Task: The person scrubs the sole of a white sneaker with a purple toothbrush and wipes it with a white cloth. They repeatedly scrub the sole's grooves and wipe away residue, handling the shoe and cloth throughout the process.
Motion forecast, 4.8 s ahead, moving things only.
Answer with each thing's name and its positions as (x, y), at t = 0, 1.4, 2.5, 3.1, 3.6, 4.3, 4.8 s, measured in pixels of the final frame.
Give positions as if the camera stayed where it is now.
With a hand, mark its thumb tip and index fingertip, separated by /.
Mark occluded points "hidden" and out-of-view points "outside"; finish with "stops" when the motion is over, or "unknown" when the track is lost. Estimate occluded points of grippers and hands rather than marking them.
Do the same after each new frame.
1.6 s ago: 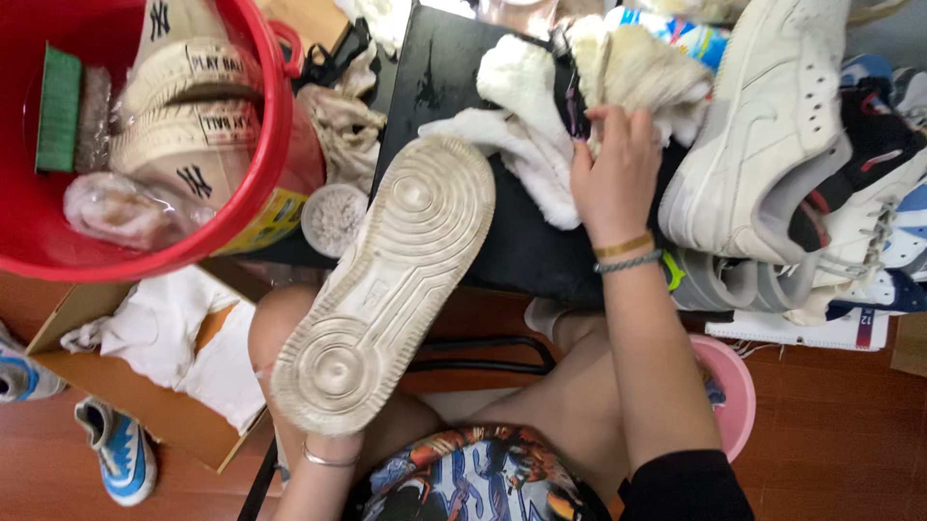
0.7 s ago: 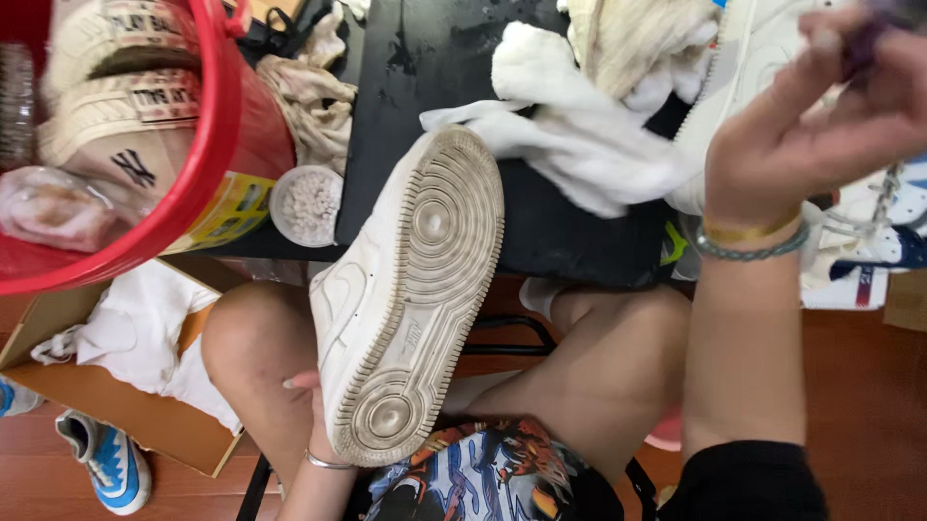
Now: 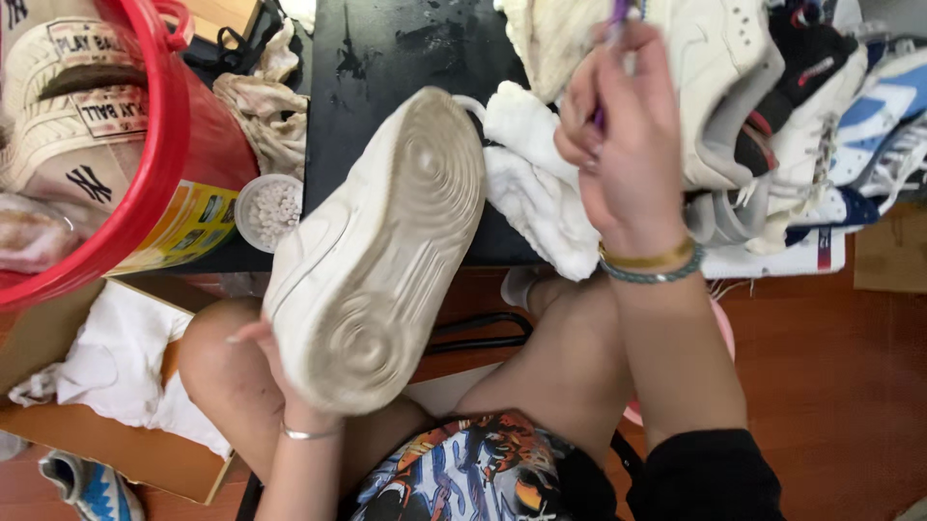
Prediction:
white sneaker with dirty sole: (380, 253) (353, 155) (389, 209) (392, 213) (375, 218) (359, 294) (358, 265)
purple and black toothbrush: (613, 36) (782, 134) (506, 214) (470, 227) (440, 257) (488, 239) (423, 291)
white cloth: (533, 181) (500, 223) (545, 150) stops
left hand: (279, 321)/(307, 303) (571, 145)/(571, 67) (309, 225)/(311, 181) (320, 223)/(313, 181) (319, 331)/(270, 261) (332, 384)/(234, 297) (341, 345)/(259, 292)
right hand: (607, 55)/(601, 54) (736, 168)/(712, 172) (520, 241)/(516, 238) (475, 262)/(483, 268) (448, 280)/(459, 284) (475, 268)/(487, 280) (439, 304)/(453, 311)

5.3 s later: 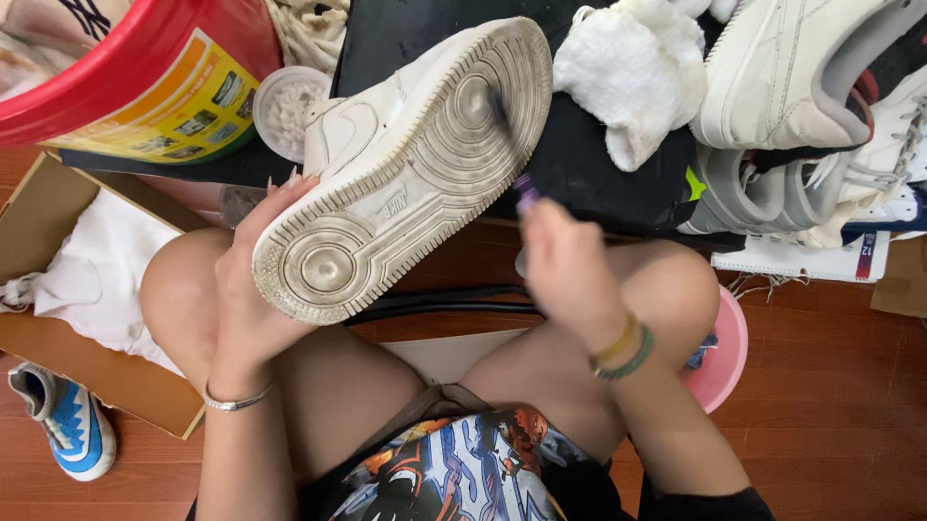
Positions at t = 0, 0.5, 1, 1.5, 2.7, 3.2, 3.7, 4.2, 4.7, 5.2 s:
white sneaker with dirty sole: (401, 174) (401, 166) (379, 129) (390, 0) (405, 201) (413, 210) (409, 201) (408, 197) (405, 189) (404, 191)
purple and black toothbrush: (521, 179) (492, 223) outside hidden (544, 213) (487, 236) (518, 188) (512, 200) (582, 149) (541, 155)
left hand: (360, 271)/(292, 187) (369, 274)/(239, 165) (350, 272)/(256, 165) (393, 165)/(273, 54) (365, 310)/(298, 208) (369, 313)/(309, 229) (365, 305)/(320, 221) (362, 295)/(319, 209) (354, 274)/(319, 203) (343, 274)/(310, 211)
right hand: (523, 221)/(526, 240) (504, 247)/(509, 252) outside outside (577, 262)/(581, 202) (532, 268)/(516, 231) (553, 223)/(554, 174) (553, 225)/(555, 173) (576, 203)/(591, 151) (554, 209)/(567, 154)

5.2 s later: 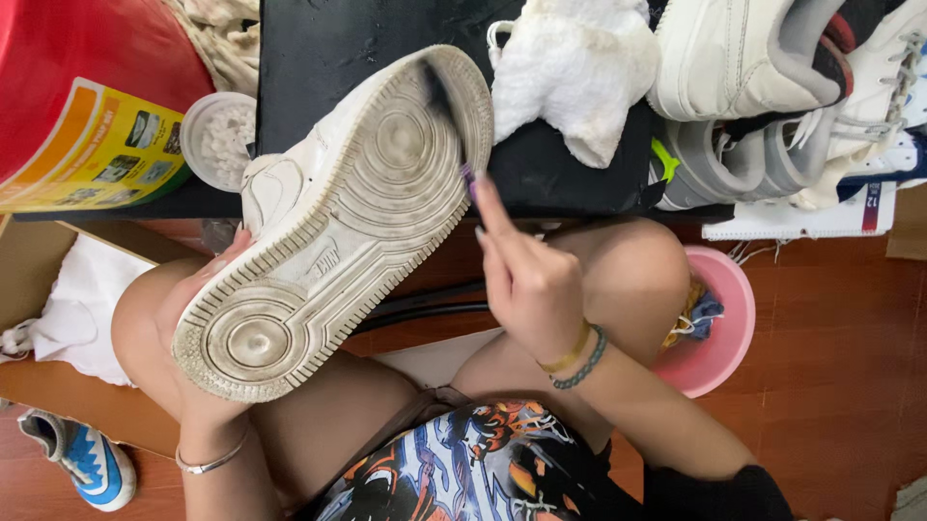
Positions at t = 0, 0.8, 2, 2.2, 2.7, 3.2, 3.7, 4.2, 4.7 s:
purple and black toothbrush: (469, 174) (461, 220) (391, 307) (416, 274) (443, 293) (415, 354) (448, 331) (398, 387) (378, 383)
left hand: (284, 317)/(243, 257) (291, 316)/(239, 260) (319, 322)/(243, 263) (315, 321)/(234, 270) (317, 328)/(215, 278) (317, 326)/(218, 275) (317, 318)/(220, 271) (315, 317)/(208, 269) (312, 304)/(205, 261)
right hand: (492, 225)/(494, 171) (488, 281)/(477, 231) (437, 339)/(419, 320) (440, 332)/(422, 291) (453, 354)/(436, 317) (447, 398)/(427, 367) (478, 390)/(454, 352) (435, 397)/(423, 369) (434, 392)/(406, 363)

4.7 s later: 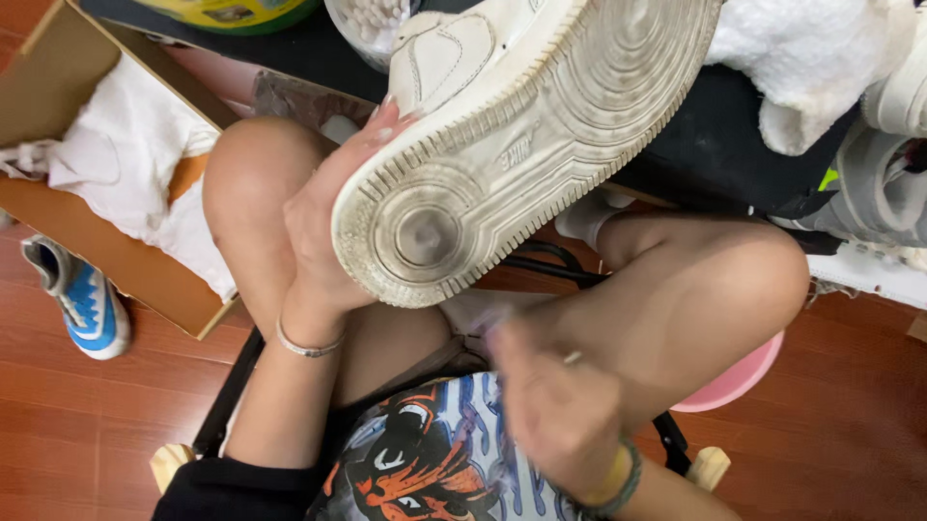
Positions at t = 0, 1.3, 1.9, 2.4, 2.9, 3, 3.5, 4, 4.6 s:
white sneaker with dirty sole: (521, 127) (525, 118) (528, 120) (542, 127) (551, 139) (549, 140) (558, 145) (558, 151) (562, 156)
purple and black toothbrush: (485, 318) (539, 335) (554, 294) (522, 314) (528, 309) (544, 341) (541, 336) (543, 337) (546, 327)
left hand: (456, 214)/(381, 126) (495, 218)/(411, 138) (503, 202)/(430, 132) (502, 200)/(454, 141) (516, 202)/(466, 138) (520, 203)/(466, 138) (525, 202)/(472, 142) (521, 195)/(476, 147) (530, 197)/(480, 144)
right hand: (539, 343)/(529, 305) (548, 374)/(552, 332) (560, 332)/(555, 292) (537, 338)/(557, 363) (546, 334)/(553, 363) (555, 352)/(559, 386) (554, 352)/(566, 385) (559, 352)/(569, 375) (562, 346)/(567, 366)

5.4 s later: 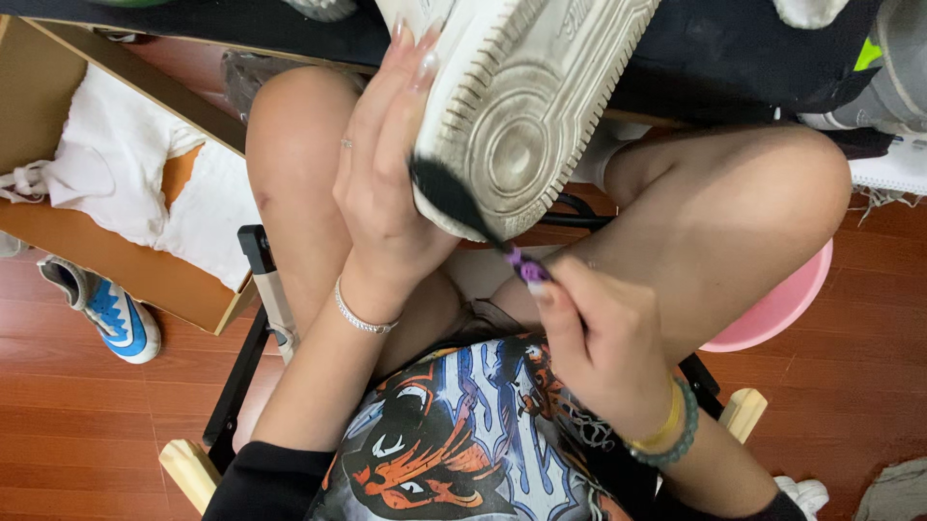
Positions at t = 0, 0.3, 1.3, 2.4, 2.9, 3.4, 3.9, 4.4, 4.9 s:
white sneaker with dirty sole: (521, 84) (526, 83) (524, 93) (503, 61) (503, 72) (486, 73) (487, 68) (475, 66) (467, 64)
purple and black toothbrush: (514, 258) (546, 288) (573, 256) (557, 243) (570, 206) (562, 228) (518, 261) (541, 231) (493, 266)
left hand: (489, 133)/(419, 74) (497, 129)/(421, 72) (519, 144)/(410, 67) (471, 137)/(371, 24) (499, 146)/(373, 57) (479, 170)/(353, 79) (466, 170)/(359, 82) (462, 157)/(351, 76) (460, 161)/(347, 65)
right hand: (546, 282)/(557, 300) (566, 303)/(583, 328) (578, 276)/(573, 304) (582, 238)/(598, 237) (573, 243)/(564, 267) (571, 245)/(566, 264) (546, 270)/(550, 270) (534, 287)/(535, 290) (527, 279)/(529, 276)

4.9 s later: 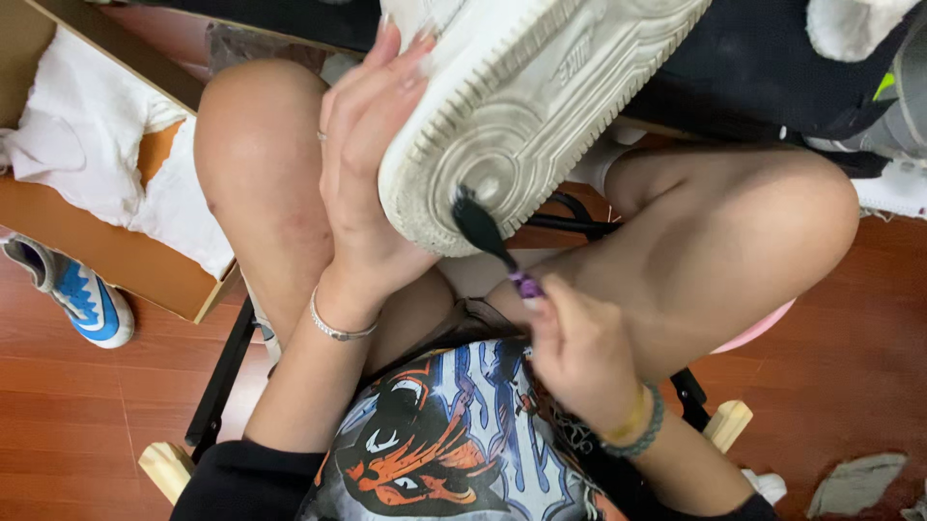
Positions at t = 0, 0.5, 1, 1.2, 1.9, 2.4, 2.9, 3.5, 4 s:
white sneaker with dirty sole: (533, 84) (550, 77) (552, 58) (536, 65) (460, 83) (449, 34) outside outside outside
purple and black toothbrush: (517, 275) (552, 255) (696, 139) (722, 112) (643, 127) (704, 67) outside outside outside
left hand: (507, 175)/(420, 80) (514, 173)/(431, 82) (484, 207)/(409, 95) (469, 215)/(380, 101) (404, 210)/(304, 114) (398, 188)/(272, 85) (468, 63)/outside outside (555, 65)/outside
right hand: (551, 291)/(552, 287) (588, 271)/(581, 269) (707, 180)/(683, 214) (701, 169)/(691, 187) (655, 173)/(629, 229) (737, 110)/(683, 150) unknown

